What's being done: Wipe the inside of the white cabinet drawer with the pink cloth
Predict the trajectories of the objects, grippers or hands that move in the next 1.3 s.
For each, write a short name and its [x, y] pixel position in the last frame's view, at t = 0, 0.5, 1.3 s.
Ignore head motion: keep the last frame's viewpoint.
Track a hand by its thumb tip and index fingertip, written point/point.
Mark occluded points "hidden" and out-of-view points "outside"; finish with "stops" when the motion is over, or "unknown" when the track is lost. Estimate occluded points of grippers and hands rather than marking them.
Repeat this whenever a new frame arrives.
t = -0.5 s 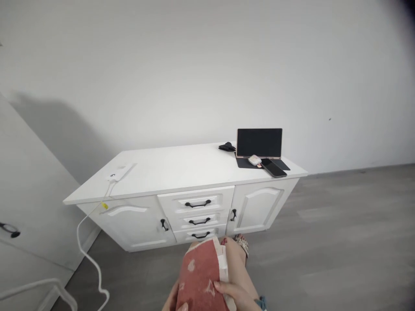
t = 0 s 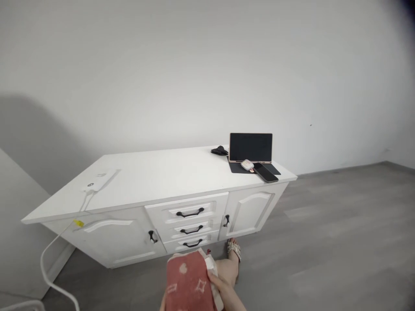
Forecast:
pink patterned cloth: [206, 305] [213, 304] [197, 303]

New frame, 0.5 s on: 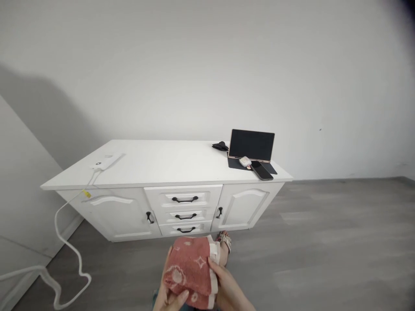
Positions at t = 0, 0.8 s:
pink patterned cloth: [192, 271] [177, 267]
right hand: [208, 256]/[197, 254] [193, 269]/[182, 274]

